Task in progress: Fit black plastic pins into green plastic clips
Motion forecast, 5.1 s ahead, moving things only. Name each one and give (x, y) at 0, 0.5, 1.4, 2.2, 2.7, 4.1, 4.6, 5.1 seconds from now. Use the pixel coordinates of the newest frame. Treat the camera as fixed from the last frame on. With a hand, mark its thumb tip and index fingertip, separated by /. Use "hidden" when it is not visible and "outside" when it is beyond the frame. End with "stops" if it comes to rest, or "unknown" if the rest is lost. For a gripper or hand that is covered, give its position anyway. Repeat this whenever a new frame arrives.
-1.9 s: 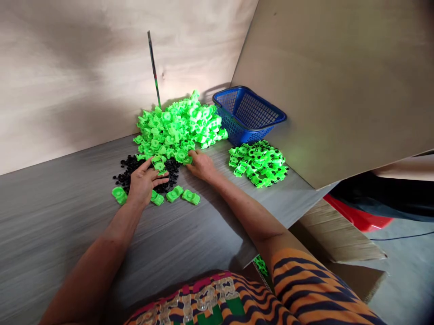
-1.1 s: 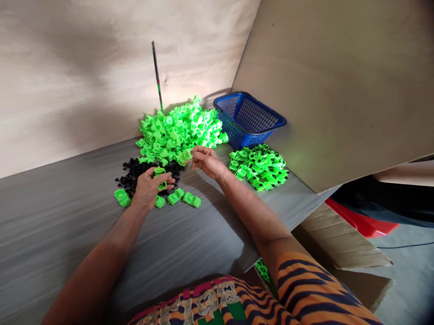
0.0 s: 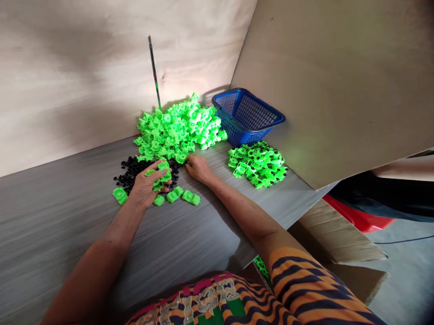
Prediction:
right hand: (188, 164)/(184, 163) (190, 165)/(188, 167) (175, 167)/(177, 173) (175, 168)/(178, 173) (173, 168)/(175, 173) (175, 169)/(175, 176) (172, 173)/(173, 180) (171, 172)/(173, 180)

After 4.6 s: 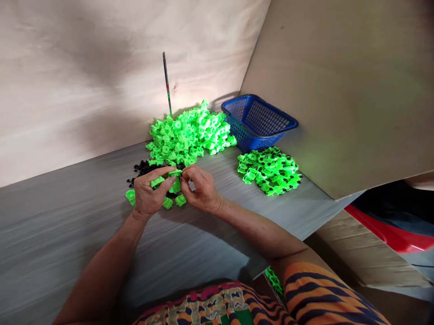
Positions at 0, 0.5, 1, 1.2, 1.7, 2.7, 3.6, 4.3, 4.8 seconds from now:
right hand: (182, 178)/(183, 185) (181, 177)/(183, 185) (182, 174)/(176, 175) (183, 173)/(176, 176) (183, 173)/(176, 174) (181, 176)/(176, 180) (182, 171)/(177, 173) (180, 172)/(175, 172) (177, 174)/(173, 176)

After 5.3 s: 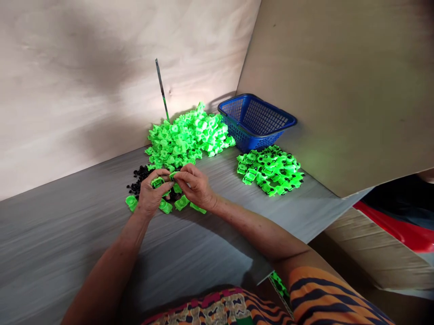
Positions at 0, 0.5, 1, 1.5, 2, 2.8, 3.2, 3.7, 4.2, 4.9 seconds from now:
green plastic clip: (157, 182) (159, 184) (159, 184) (160, 187) (157, 183) (159, 184) (144, 177) (151, 178) stops
green plastic clip: (174, 175) (175, 174) (175, 176) (174, 177) (175, 175) (176, 175) (162, 175) (168, 176) stops
left hand: (175, 182)/(169, 174) (176, 181)/(172, 171) (179, 184)/(173, 171) (177, 184)/(174, 173) (178, 183)/(173, 171) (179, 184)/(173, 172) (163, 173)/(157, 167) (166, 175)/(162, 169) stops
right hand: (176, 177)/(170, 178) (177, 176)/(170, 178) (177, 174)/(173, 178) (172, 175)/(173, 180) (176, 174)/(174, 175) (182, 177)/(183, 181) (190, 176)/(188, 176) (186, 180)/(184, 180) (186, 180)/(183, 181) (178, 186)/(180, 182)

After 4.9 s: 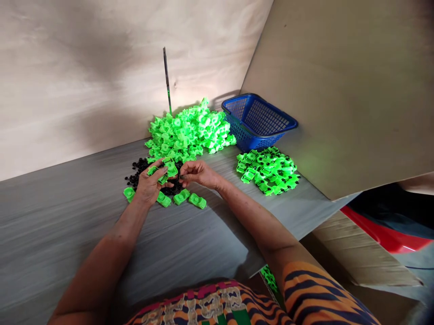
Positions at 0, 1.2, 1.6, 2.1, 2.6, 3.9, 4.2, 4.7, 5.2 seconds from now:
right hand: (180, 180)/(181, 176) (171, 176)/(177, 172) (171, 178)/(174, 174) (179, 175)/(184, 172) (173, 175)/(177, 174) (176, 174)/(178, 173) (174, 174)/(179, 172) (176, 173)/(181, 170) (175, 169)/(180, 172)

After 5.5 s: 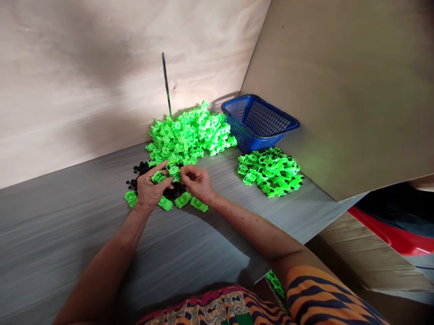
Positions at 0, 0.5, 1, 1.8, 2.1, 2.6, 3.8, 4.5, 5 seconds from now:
green plastic clip: (158, 177) (159, 177) (159, 178) (161, 179) (161, 175) (162, 179) (165, 178) (176, 173) (271, 155)
green plastic clip: (174, 170) (175, 168) (176, 168) (176, 168) (176, 167) (175, 169) (173, 172) (182, 172) (276, 151)
left hand: (175, 177)/(169, 162) (177, 178)/(171, 161) (177, 181)/(173, 160) (177, 179)/(172, 160) (179, 177)/(173, 161) (182, 179)/(175, 184) (159, 161)/(169, 165) (173, 168)/(181, 169) (185, 180)/(186, 175)
right hand: (177, 174)/(182, 178) (171, 178)/(180, 171) (172, 178)/(180, 171) (172, 178)/(180, 171) (173, 177)/(181, 170) (173, 178)/(180, 170) (174, 176)/(180, 173) (174, 182)/(176, 170) (274, 162)/(268, 147)

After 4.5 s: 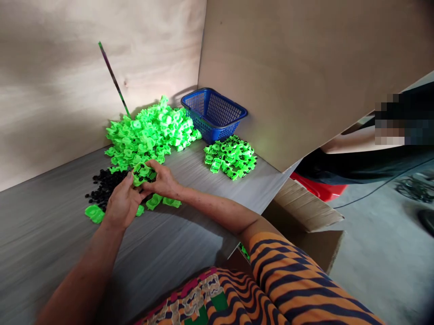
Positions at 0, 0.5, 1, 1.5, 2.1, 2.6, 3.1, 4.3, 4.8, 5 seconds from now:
green plastic clip: (140, 175) (229, 143) hidden hidden hidden hidden hidden hidden hidden hidden
green plastic clip: (147, 172) (232, 139) hidden hidden hidden hidden hidden hidden hidden hidden
left hand: (134, 170)/(144, 169) (147, 180)/(150, 175) (171, 224)/(174, 221) (191, 262)/(203, 250) (192, 264)/(202, 250) (189, 268)/(200, 255) (192, 270)/(200, 255) (81, 192)/(85, 176) (109, 151)/(109, 154) (115, 163)/(117, 159)
right hand: (140, 184)/(142, 172) (232, 148)/(225, 136) (243, 170)/(241, 158) (242, 196)/(239, 193) (243, 196)/(239, 194) (245, 197)/(241, 195) (245, 199)/(239, 195) (154, 218)/(149, 196) (174, 160)/(172, 148) (170, 162)/(164, 153)

